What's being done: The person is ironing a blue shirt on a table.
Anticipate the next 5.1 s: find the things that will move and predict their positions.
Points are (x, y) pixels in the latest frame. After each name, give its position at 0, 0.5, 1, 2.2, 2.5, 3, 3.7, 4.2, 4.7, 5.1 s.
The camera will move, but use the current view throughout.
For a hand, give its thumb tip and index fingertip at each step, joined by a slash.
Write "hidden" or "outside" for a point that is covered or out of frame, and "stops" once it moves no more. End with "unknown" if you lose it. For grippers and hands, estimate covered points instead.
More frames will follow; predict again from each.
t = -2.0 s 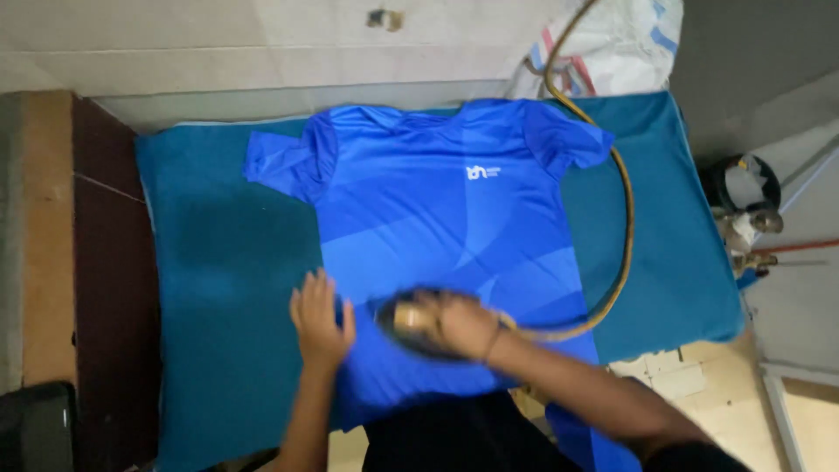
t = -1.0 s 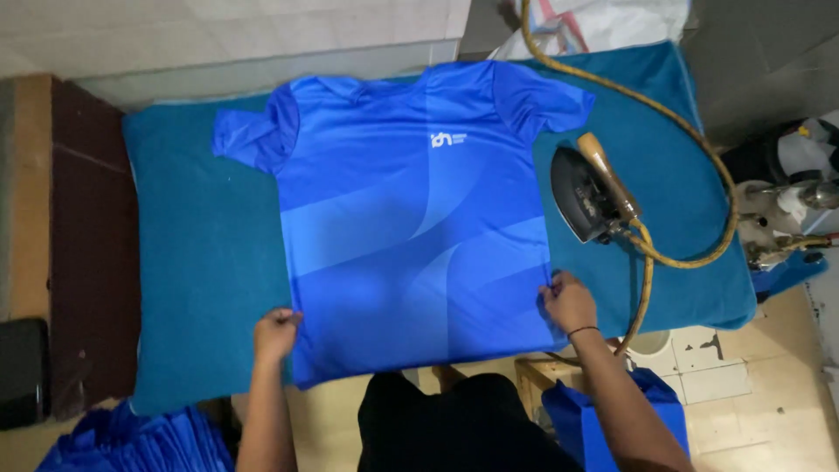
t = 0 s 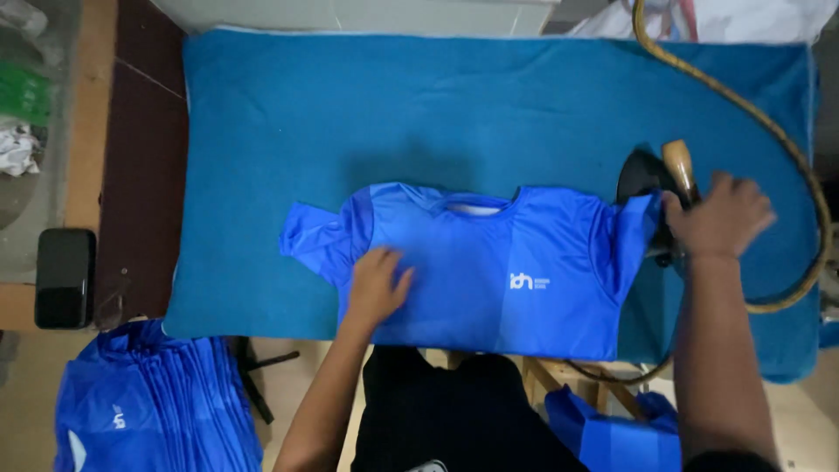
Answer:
blue T-shirt with white logo: (478, 282) (474, 272) (490, 261) (427, 274) (424, 267) (404, 258) (411, 255) (425, 252) (423, 251) (402, 255)
black steam iron with wooden handle: (658, 197) (726, 240) (436, 262) (403, 174) (398, 166) (406, 165) stops
left hand: (407, 269)/(396, 250) (435, 189)/(427, 164) (414, 188)/(410, 174) (373, 181)/(370, 174) (271, 227)/(268, 229) (281, 261)/(267, 251) (277, 248)/(261, 242) (291, 260)/(277, 250) (293, 270)/(265, 258) (283, 273)/(263, 259)
right hand: (672, 202)/(719, 185) (722, 236)/(770, 197) (422, 241)/(446, 213) (391, 154)/(402, 125) (370, 145)/(387, 109) (267, 224)/(269, 204) (278, 203)/(279, 203) (279, 201)/(280, 203) (261, 201)/(265, 200) (252, 228)/(242, 207)

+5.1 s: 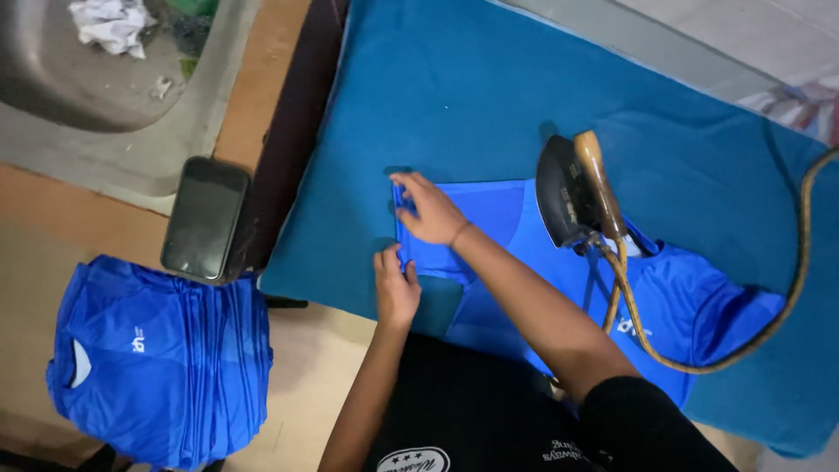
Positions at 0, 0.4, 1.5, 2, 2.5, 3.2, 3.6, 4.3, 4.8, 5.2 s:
blue T-shirt with white logo: (583, 299) (581, 301) (563, 275) (563, 275) (563, 275) (563, 275) (563, 275) (560, 247) (578, 284) (571, 284)
black steam iron with wooden handle: (577, 191) (577, 191) (520, 293) (529, 198) (483, 280) (417, 195) (434, 264) (541, 269) (491, 308) (547, 323)
left hand: (412, 263)/(397, 244) (451, 237)/(441, 205) (437, 234)/(431, 202) (436, 226)/(421, 189) (405, 234)/(388, 223) (415, 273)/(398, 268) (380, 234)/(374, 212) (421, 198)/(419, 173) (418, 180)/(415, 166) (403, 173)/(394, 170)
right hand: (406, 213)/(402, 187) (465, 296)/(473, 286) (529, 296)/(550, 287) (526, 187)/(545, 177) (480, 291)/(479, 259) (408, 204)/(412, 182) (421, 298)/(411, 274) (526, 288)/(532, 246) (485, 341)/(474, 307) (552, 352)/(557, 310)

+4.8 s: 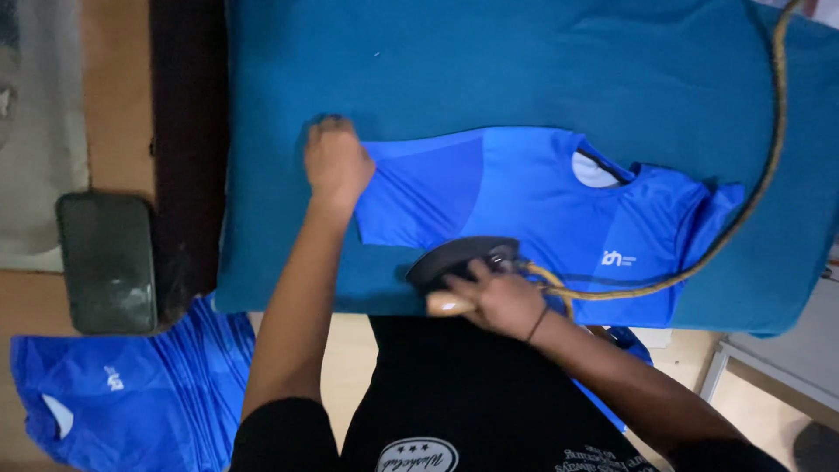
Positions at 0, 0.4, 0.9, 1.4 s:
blue T-shirt with white logo: (551, 229) (543, 227) (523, 239) (532, 235)
black steam iron with wooden handle: (465, 273) (524, 278) (780, 262) (787, 256)
left hand: (357, 150)/(348, 134) (338, 144)/(327, 143) (448, 170)/(447, 147) (580, 133)/(584, 90)
right hand: (464, 312)/(446, 280) (534, 310)/(533, 267) (806, 244)/outside (726, 237)/(729, 246)

